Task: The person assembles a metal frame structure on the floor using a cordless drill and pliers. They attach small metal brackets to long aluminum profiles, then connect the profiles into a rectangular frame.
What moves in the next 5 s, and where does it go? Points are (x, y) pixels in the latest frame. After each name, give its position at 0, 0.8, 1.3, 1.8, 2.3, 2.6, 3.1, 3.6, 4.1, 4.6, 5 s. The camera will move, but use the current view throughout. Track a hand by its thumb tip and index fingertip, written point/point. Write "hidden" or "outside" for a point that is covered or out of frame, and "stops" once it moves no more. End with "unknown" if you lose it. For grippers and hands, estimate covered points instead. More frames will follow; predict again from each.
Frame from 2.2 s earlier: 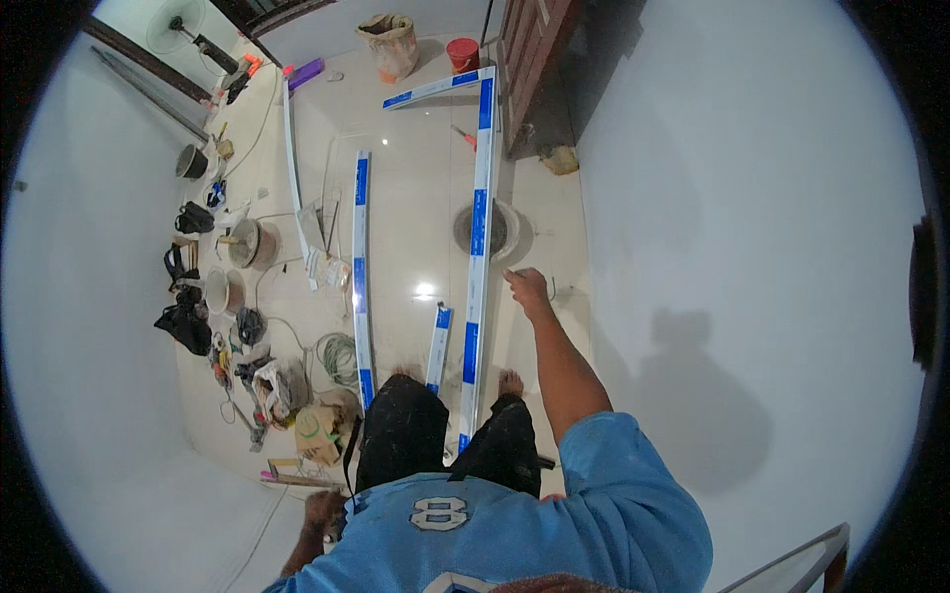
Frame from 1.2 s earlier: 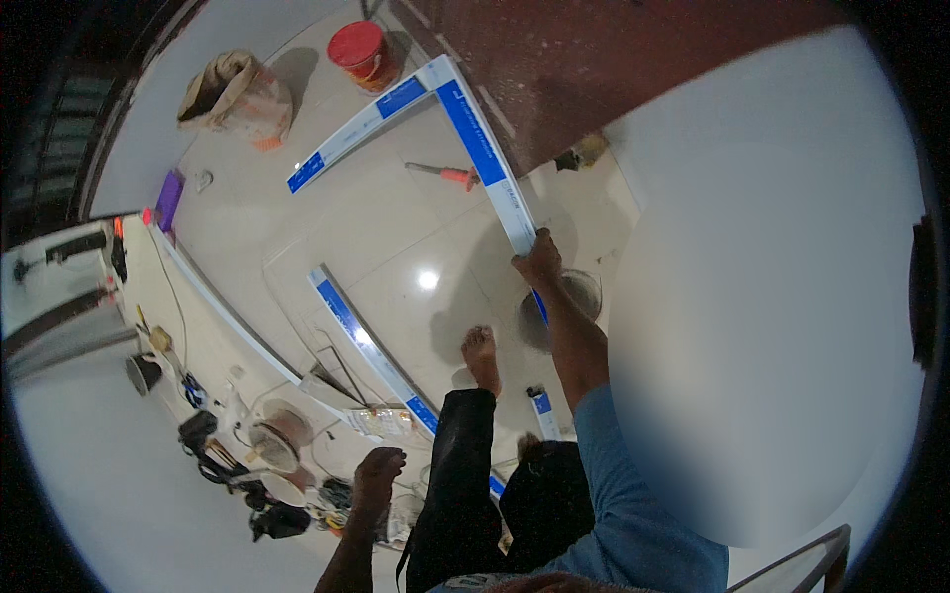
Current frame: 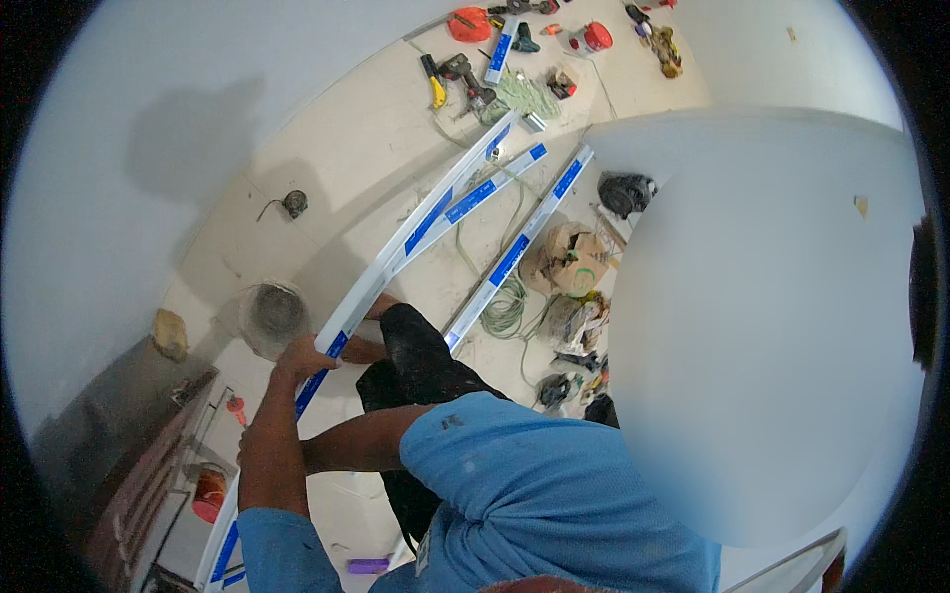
long L-shaped aluminum frame profile: (335, 338) (424, 297) (459, 297) (472, 237) (458, 210) (478, 178) (504, 73) (521, 52) (508, 75) (545, 79) (545, 78)
short aluminum profile with blue film: (502, 50) (502, 50) (502, 50) (502, 50) (502, 50) (502, 50) (502, 50) (502, 50) (501, 56) (555, 62) (570, 66)
left hand: (336, 363)/(320, 351) (379, 440)/(352, 412) (430, 397)/(408, 358) (350, 436)/(337, 415) (330, 445)/(299, 399) (529, 116)/(494, 82) (534, 63)/(518, 63) (539, 57)/(520, 52) (525, 79)/(505, 72) (561, 82)/(540, 78) (557, 86)/(544, 83)
right hand: (263, 460)/(255, 450) (527, 146)/(520, 142) (590, 97)/(579, 99) (537, 152)/(533, 164) (497, 156)/(501, 159) (481, 148)/(490, 156) (490, 116)/(468, 130) (515, 73)/(526, 82) (490, 54)/(504, 56) (548, 71)/(553, 67) (555, 68)/(559, 60)

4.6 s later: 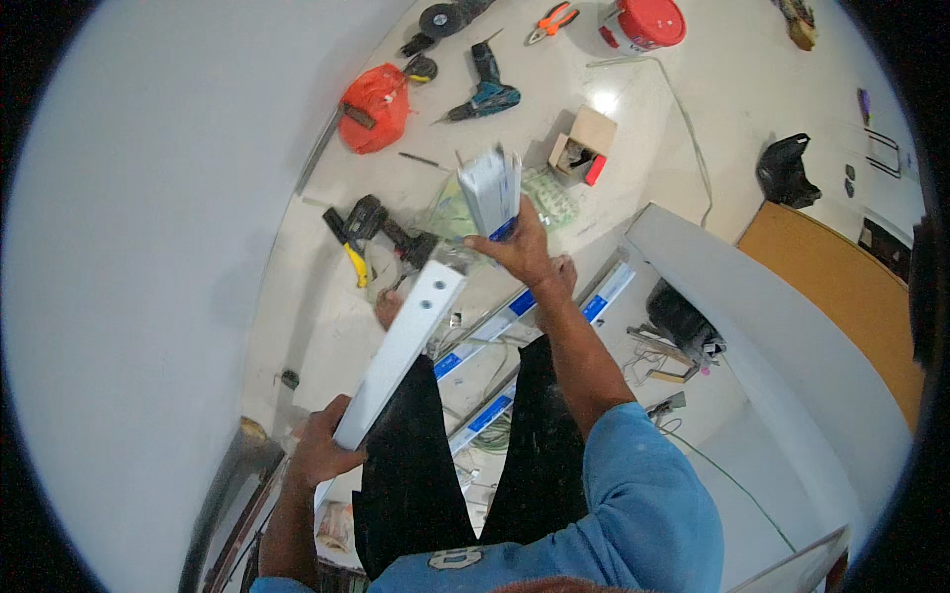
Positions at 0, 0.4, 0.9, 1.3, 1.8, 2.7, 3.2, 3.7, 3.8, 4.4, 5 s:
long L-shaped aluminum frame profile: (349, 437) (348, 436) (360, 445) (383, 441) (397, 433) (418, 430) (499, 344) (496, 352) (493, 354) (507, 348) (505, 353)
short aluminum profile with blue film: (493, 200) (506, 229) (486, 249) (498, 250) (499, 244) (520, 237) (517, 236) (526, 238) (528, 236) (528, 244) (525, 252)
left hand: (365, 447)/(357, 413) (367, 444)/(364, 419) (378, 451)/(376, 420) (397, 445)/(393, 418) (413, 438)/(406, 413) (433, 440)/(420, 404) (515, 353)/(495, 274) (500, 352)/(496, 281) (500, 351)/(494, 284) (531, 352)/(499, 288) (530, 358)/(490, 303)
right hand: (472, 237)/(503, 196) (472, 246)/(493, 206) (470, 249)/(498, 221) (469, 249)/(508, 227) (471, 258)/(510, 231) (500, 305)/(514, 257) (501, 306)/(513, 259) (496, 309)/(520, 256) (504, 303)/(524, 251) (540, 373)/(541, 328) (540, 370)/(543, 333)

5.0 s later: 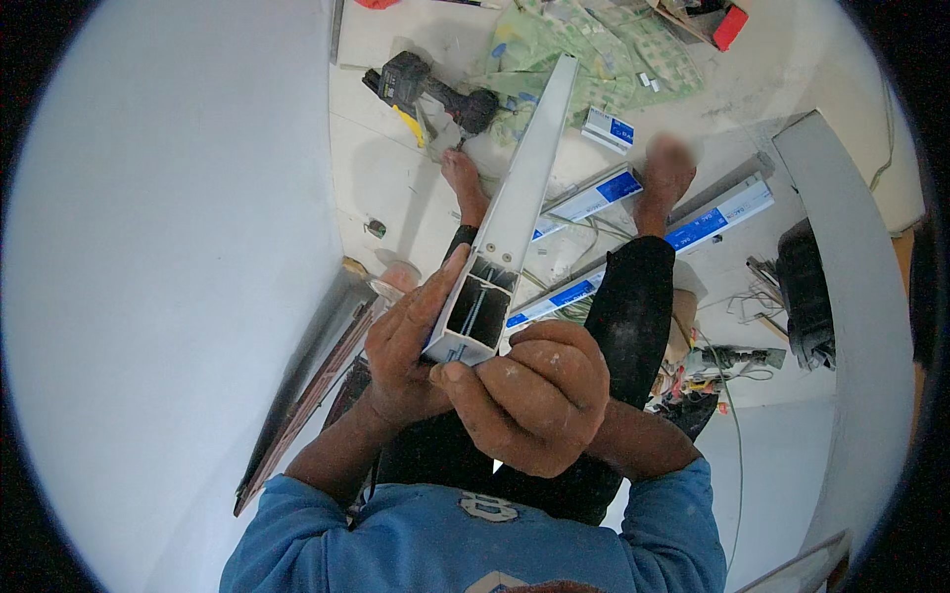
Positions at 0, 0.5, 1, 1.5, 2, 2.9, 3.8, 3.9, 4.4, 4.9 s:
long L-shaped aluminum frame profile: (450, 344) (453, 350) (456, 351) (455, 346) (450, 340) (377, 380) (373, 340) (371, 345) (395, 361) (402, 357)
short aluminum profile with blue film: (527, 175) (528, 173) (533, 167) (530, 166) (524, 166) (522, 162) (494, 161) (483, 164) (477, 196) (473, 189)
teal cordless drill: outside outside outside outside outside outside outside outside (599, 475) (546, 561)
left hand: (497, 350)/(452, 259) (483, 331)/(460, 257) (482, 335)/(462, 256) (477, 333)/(457, 253) (476, 330)/(456, 246) (492, 347)/(470, 255) (489, 343)/(471, 250) (490, 338)/(471, 247) (512, 314)/(478, 223) (519, 301)/(494, 223)
right hand: (471, 394)/(449, 376) (538, 247)/(508, 182) (546, 218)/(497, 191) (544, 210)/(489, 184) (539, 214)/(489, 188) outside outside outside (762, 342)/(848, 202) (514, 554)/(572, 538)

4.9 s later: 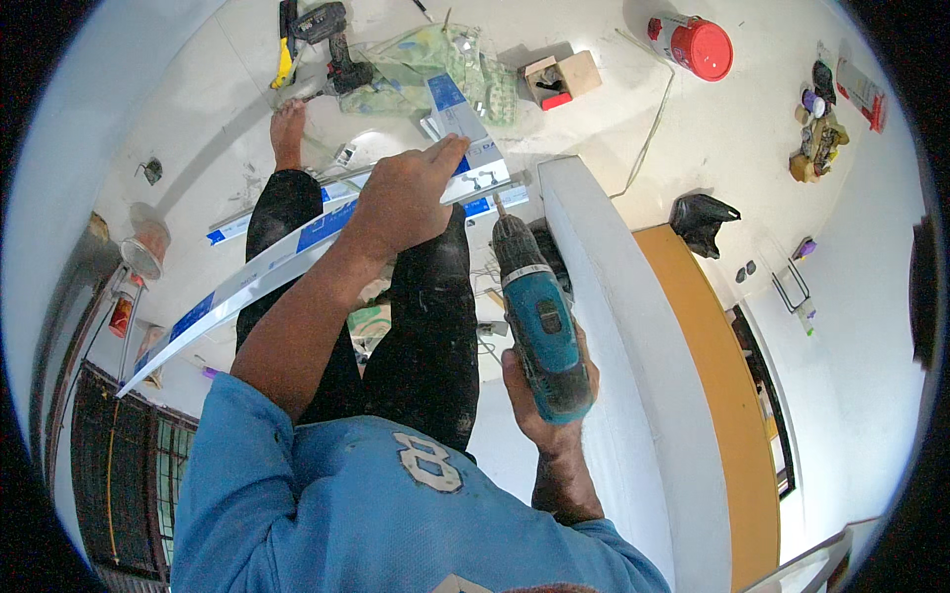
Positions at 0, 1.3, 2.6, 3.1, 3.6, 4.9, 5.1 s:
teal cordless drill: (542, 326) (536, 306) (544, 293) (544, 288) (554, 313) (538, 299) (538, 295)
right hand: (501, 360)/(549, 300) (507, 327)/(544, 270) (518, 318)/(540, 261) (517, 315)/(544, 253) (526, 353)/(557, 269) (515, 326)/(533, 267) (514, 322)/(529, 265)

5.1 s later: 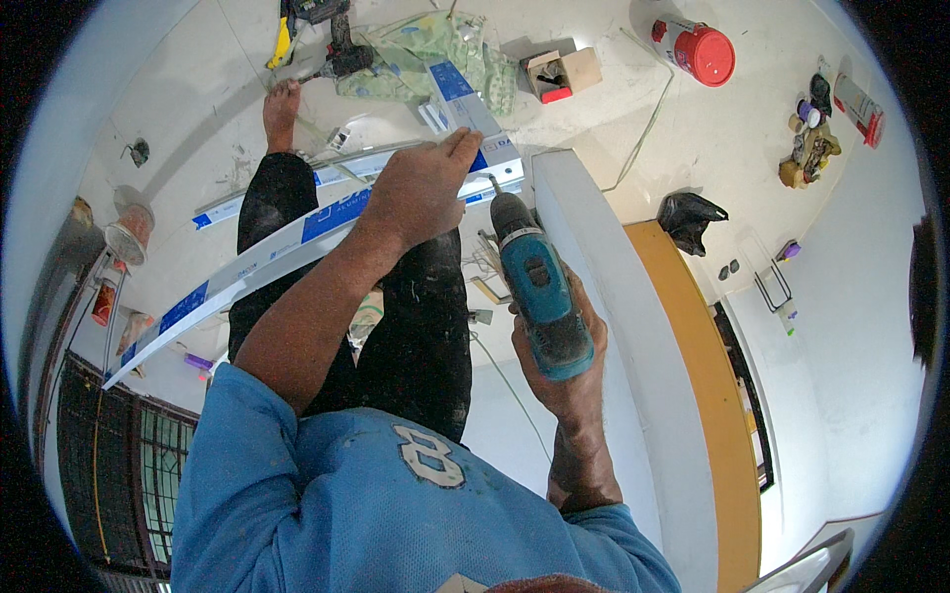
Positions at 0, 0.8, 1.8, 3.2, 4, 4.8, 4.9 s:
long L-shaped aluminum frame profile: (295, 242) (296, 241) (302, 248) (183, 280) (114, 549) hidden hidden
short aluminum profile with blue film: (462, 101) (463, 104) (478, 111) (394, 128) (228, 531) hidden hidden
teal cordless drill: (540, 291) (533, 295) (518, 157) (351, 255) stops
left hand: (445, 193)/(470, 131) (446, 187)/(468, 135) (428, 196)/(437, 142) (151, 302)/(162, 288) unknown
right hand: (520, 318)/(537, 262) (521, 315)/(544, 244) (497, 176)/(528, 145) (454, 119)/(465, 95) (23, 286)/(87, 139) unknown

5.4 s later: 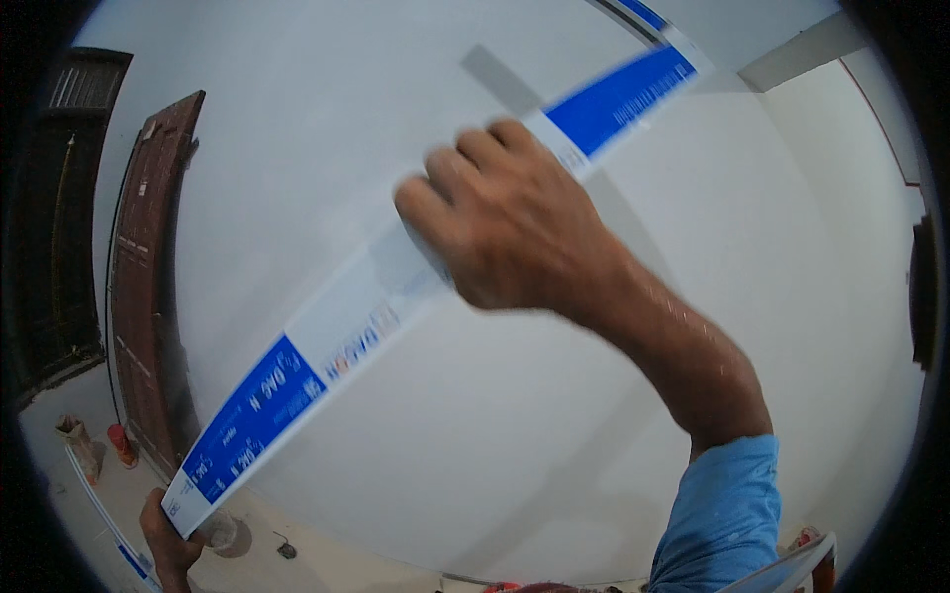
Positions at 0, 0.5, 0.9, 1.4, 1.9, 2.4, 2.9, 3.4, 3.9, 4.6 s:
long L-shaped aluminum frame profile: (356, 311) (282, 499) (406, 564) outside (532, 589) (444, 583) outside outside outside outside
short aluminum profile with blue film: hidden (104, 372) (202, 348) hidden hidden hidden hidden (228, 538) (200, 545) (207, 563)
left hand: (195, 526)/(169, 496) (228, 508)/(204, 480) (247, 516)/(234, 492) unknown
right hand: (429, 217)/(440, 203) (567, 442)/(592, 417) (631, 525)/(643, 495) (633, 575)/(646, 568) (670, 577)/(687, 561) (707, 557)/(711, 526) outside outside outside outside

